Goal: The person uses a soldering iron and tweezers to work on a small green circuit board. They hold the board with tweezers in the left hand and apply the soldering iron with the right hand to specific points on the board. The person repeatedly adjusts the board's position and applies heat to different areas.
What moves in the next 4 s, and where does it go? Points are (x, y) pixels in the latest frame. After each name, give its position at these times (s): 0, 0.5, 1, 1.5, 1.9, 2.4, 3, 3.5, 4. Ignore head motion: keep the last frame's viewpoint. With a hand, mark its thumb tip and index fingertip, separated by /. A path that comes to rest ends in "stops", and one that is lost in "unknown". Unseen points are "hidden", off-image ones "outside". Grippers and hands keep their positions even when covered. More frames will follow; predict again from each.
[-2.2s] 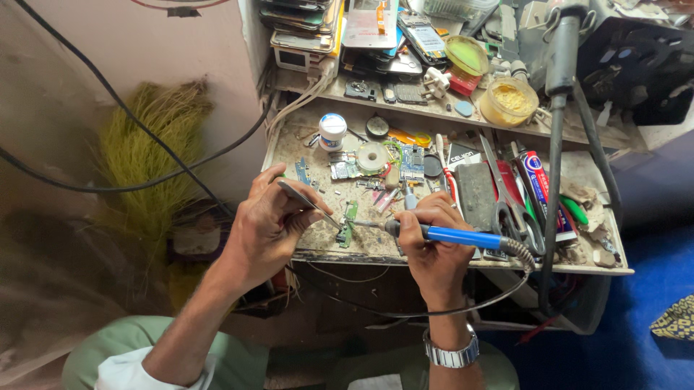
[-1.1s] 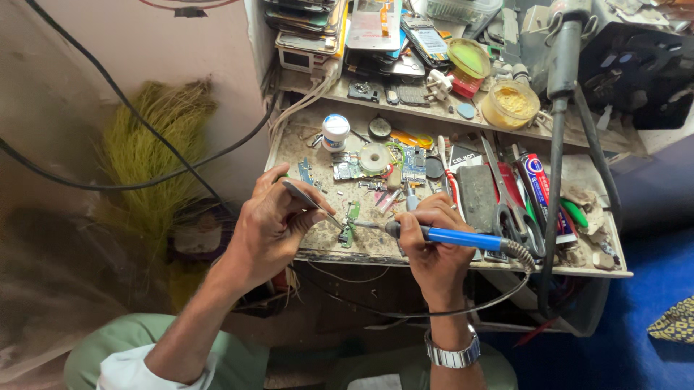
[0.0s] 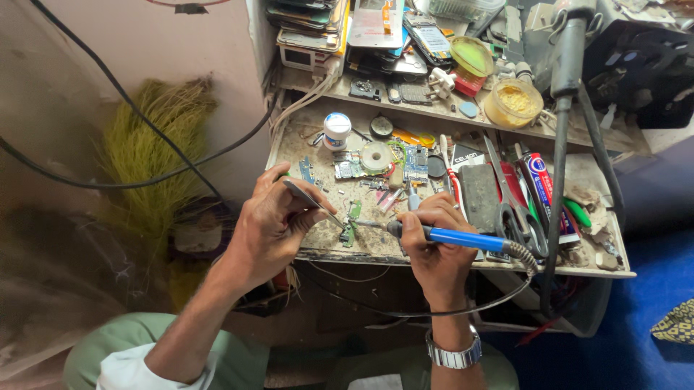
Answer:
blue soldering iron: (442, 235) (446, 235) (464, 229) (413, 351) (462, 316) (466, 224) (438, 238) stops
metal tweezers: (313, 203) (315, 205) (312, 199) (322, 194) (320, 194) (316, 203) (297, 210) stops
left hand: (322, 213)/(316, 198) (321, 212)/(317, 200) (315, 208)/(309, 194) (329, 201)/(325, 191) (326, 203)/(321, 192) (323, 210)/(315, 196) (305, 216)/(296, 202) stops
right hand: (406, 214)/(406, 220) (410, 213)/(409, 220) (432, 207)/(432, 194) (395, 316)/(407, 297) (433, 279)/(434, 261) (434, 199)/(428, 213) (401, 214)/(399, 223) (398, 215)/(400, 223) (404, 214)/(403, 224)

